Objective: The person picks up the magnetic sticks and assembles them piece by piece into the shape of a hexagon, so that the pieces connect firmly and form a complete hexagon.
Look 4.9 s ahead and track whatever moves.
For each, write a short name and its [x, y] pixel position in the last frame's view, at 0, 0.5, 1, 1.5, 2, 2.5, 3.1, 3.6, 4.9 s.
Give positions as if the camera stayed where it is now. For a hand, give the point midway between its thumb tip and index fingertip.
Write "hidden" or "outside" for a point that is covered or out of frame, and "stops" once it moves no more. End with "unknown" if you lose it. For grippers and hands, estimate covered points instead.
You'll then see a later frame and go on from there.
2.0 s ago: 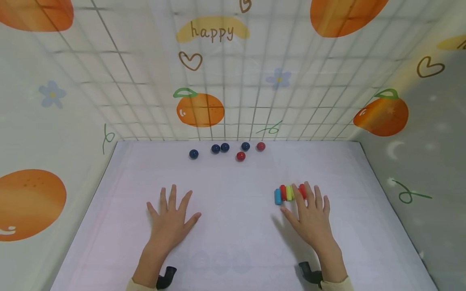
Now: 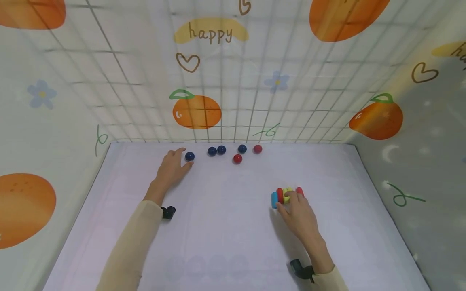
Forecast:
dark blue magnetic ball: [190, 156] [190, 157] [192, 159] [194, 176] [200, 181] [202, 185] [207, 199] [212, 203] [212, 213]
light blue magnetic stick: [275, 200] [275, 200] [275, 200] [275, 200] [275, 198] [270, 203] [248, 201] [236, 200] [222, 205]
left hand: [187, 156] [190, 155] [193, 160] [195, 176] [201, 182] [202, 185] [208, 200] [213, 203] [216, 214]
right hand: [279, 201] [278, 202] [278, 203] [276, 207] [275, 210] [271, 208] [251, 205] [240, 202] [225, 201]

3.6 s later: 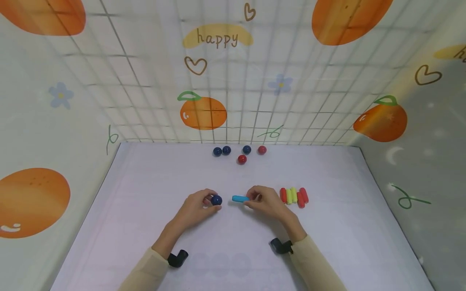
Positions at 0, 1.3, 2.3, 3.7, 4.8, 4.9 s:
dark blue magnetic ball: [216, 200] [217, 210] [212, 214] stops
light blue magnetic stick: [240, 199] [227, 203] [220, 199] stops
red magnetic ball: [242, 159] [242, 159] [242, 159] [240, 165] [229, 190] [228, 190]
left hand: [218, 201] [220, 212] [221, 201] stops
right hand: [244, 201] [229, 199] [235, 173] [239, 164] [227, 188] [227, 189]

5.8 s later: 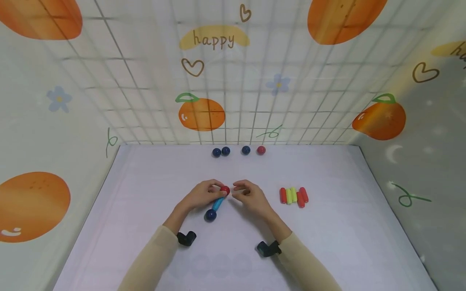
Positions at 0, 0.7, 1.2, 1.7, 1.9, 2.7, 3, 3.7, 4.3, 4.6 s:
red magnetic stick: [304, 195] [304, 195] [304, 195] [304, 194] [305, 194] [305, 193] [304, 193] [271, 185] [246, 187] [239, 190]
right hand: [232, 189] [273, 187] [303, 189] [305, 194] [306, 194] [306, 198] [306, 196] [272, 188] [247, 189] [241, 192]

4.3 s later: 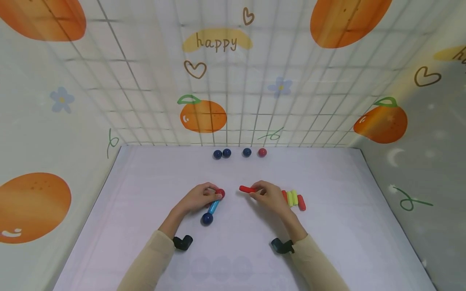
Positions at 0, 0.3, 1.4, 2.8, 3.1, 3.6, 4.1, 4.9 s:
dark blue magnetic ball: [208, 218] [208, 219] [209, 221] [210, 227] stops
red magnetic stick: [248, 189] [240, 192] [230, 195] [226, 193] stops
right hand: [249, 191] [242, 194] [233, 194] [233, 186] [246, 170] [264, 152] [262, 152] [257, 158]

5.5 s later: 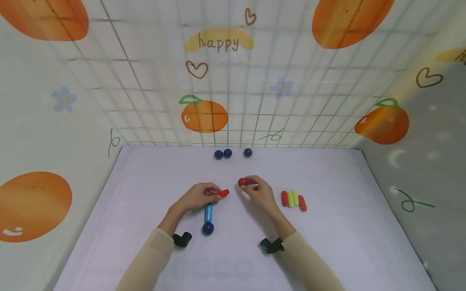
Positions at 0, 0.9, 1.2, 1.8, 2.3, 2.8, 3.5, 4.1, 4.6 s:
red magnetic ball: [242, 183] [234, 187] [233, 187] [232, 188] [229, 191] stops
left hand: [219, 195] [223, 191] [229, 188] [228, 188] [225, 190] stops
right hand: [242, 182] [232, 187] [232, 187] [234, 188] [252, 188] [281, 194] [302, 199] stops

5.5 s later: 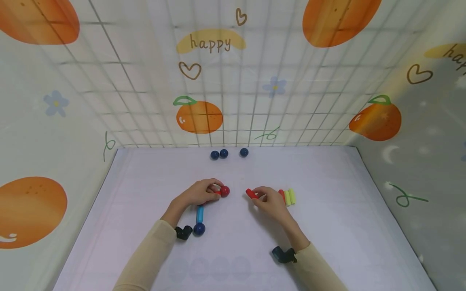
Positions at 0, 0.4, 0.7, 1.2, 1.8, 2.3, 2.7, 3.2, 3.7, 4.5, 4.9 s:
dark blue magnetic ball: [199, 229] [199, 229] [200, 229] [216, 238] [222, 244] [223, 242] [224, 241] stops
light blue magnetic stick: [200, 214] [200, 214] [200, 215] [210, 225] [213, 232] stops
red magnetic ball: hidden hidden hidden [205, 212] [204, 220] [203, 222] stops
red magnetic stick: [216, 193] [216, 193] [216, 193] [212, 204] [210, 209] [208, 210] [207, 210] stops
red magnetic ball: [225, 191] [224, 191] [223, 190] [221, 192] [216, 195] [215, 194] [214, 193] [210, 194] stops
red magnetic stick: [251, 194] [237, 195] [233, 196] [233, 194] [227, 196] [225, 193] [224, 192] [221, 191] stops
dark blue magnetic ball: [244, 152] [244, 152] [244, 152] [244, 152] [244, 152] [244, 152] [244, 152] [244, 152] [244, 152] [245, 154] [243, 162]
right hand: [251, 196] [236, 197] [233, 197] [234, 193] [229, 193] [226, 191] [227, 187] [239, 163] [244, 151] [244, 153] [241, 162]

